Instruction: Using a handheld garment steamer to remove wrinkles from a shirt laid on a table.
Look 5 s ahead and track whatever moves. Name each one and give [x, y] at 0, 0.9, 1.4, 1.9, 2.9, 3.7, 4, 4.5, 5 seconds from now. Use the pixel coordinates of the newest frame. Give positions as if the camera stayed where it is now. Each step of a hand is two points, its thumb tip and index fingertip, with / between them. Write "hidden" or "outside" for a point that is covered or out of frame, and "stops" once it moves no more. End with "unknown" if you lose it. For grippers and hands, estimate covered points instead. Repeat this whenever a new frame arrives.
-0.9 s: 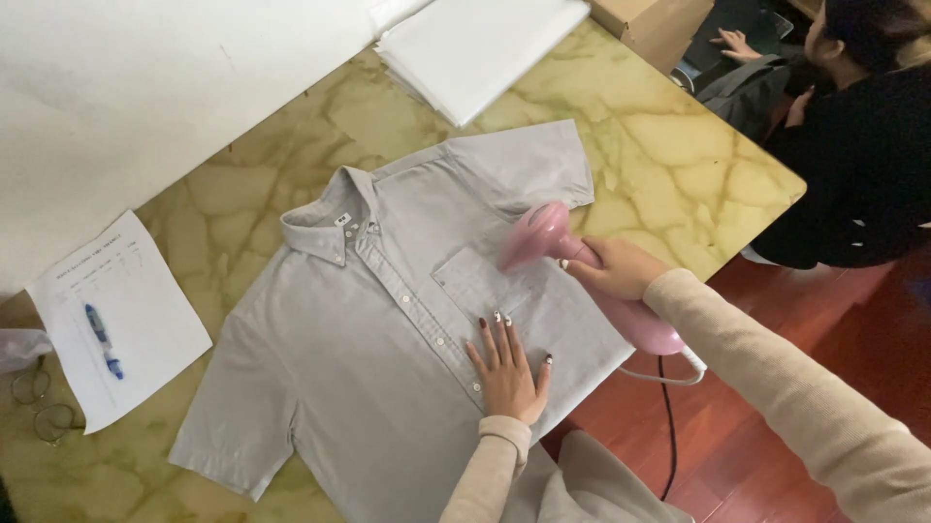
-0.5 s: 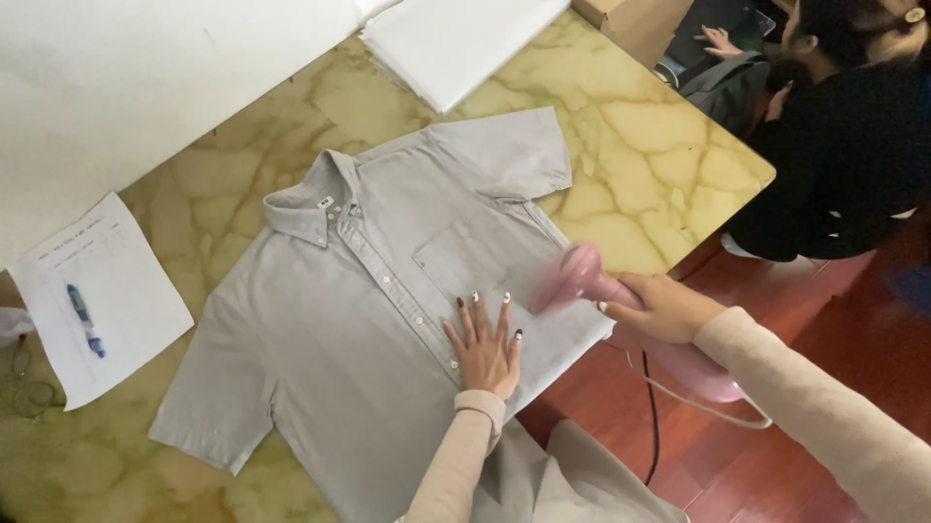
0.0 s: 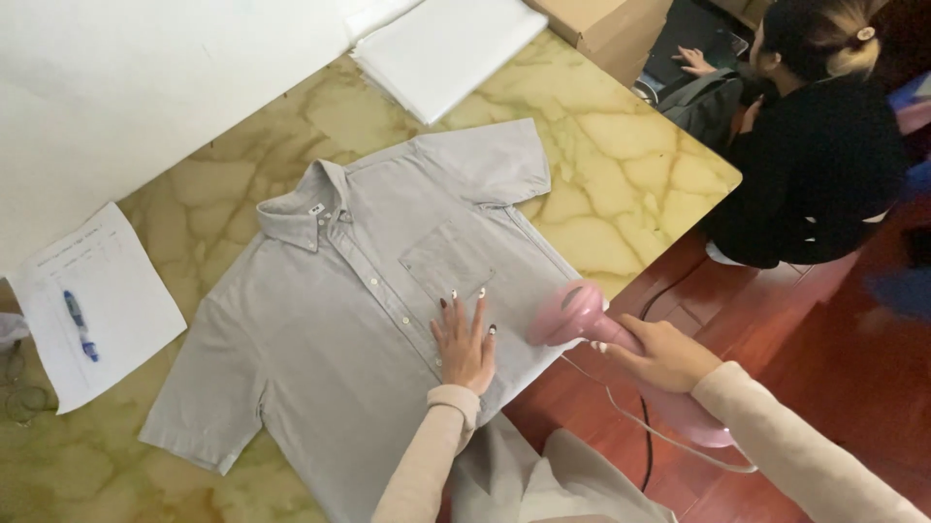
pink handheld garment steamer: [633, 356] [605, 403] [503, 364] [566, 409] [462, 316] [388, 238] [386, 233] [400, 218] [375, 184]
left hand: [491, 334]/[482, 298] [472, 369]/[462, 331] [437, 371]/[418, 341] [440, 373]/[420, 339] [380, 322]/[363, 297] [366, 292]/[345, 264] [364, 291]/[346, 264] [376, 267]/[350, 239] [381, 267]/[344, 236]
right hand: [602, 351]/[610, 338] [564, 392]/[568, 370] [474, 352]/[477, 328] [537, 406]/[538, 367] [426, 307]/[443, 279] [354, 228]/[379, 208] [354, 225]/[375, 204] [368, 207]/[390, 189] [346, 173]/[366, 156]

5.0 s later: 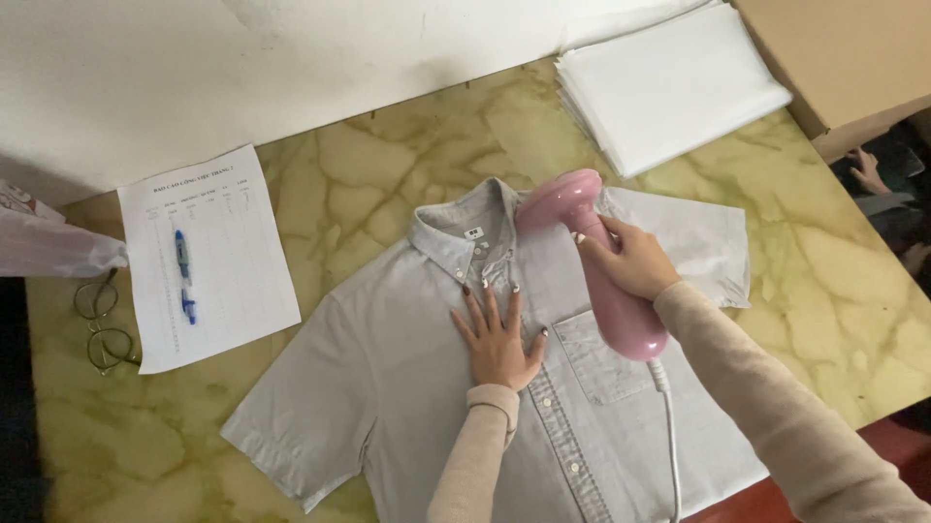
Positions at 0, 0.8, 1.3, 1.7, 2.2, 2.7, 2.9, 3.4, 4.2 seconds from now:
pink handheld garment steamer: [599, 261] [649, 299] [612, 264] [641, 363] [715, 476] outside outside [736, 461] outside
left hand: [543, 338]/[515, 290] [541, 340]/[514, 290] [540, 337]/[514, 291] [518, 325]/[510, 289] [545, 343]/[511, 293] [585, 436]/[570, 390] [588, 442]/[573, 394] [588, 448]/[576, 397] [604, 465]/[600, 415]
right hand: [577, 241]/[590, 219] [626, 279]/[634, 253] [584, 244]/[600, 221] [598, 347]/[604, 310] [673, 462]/[664, 414] outside outside [702, 436]/[693, 388] outside

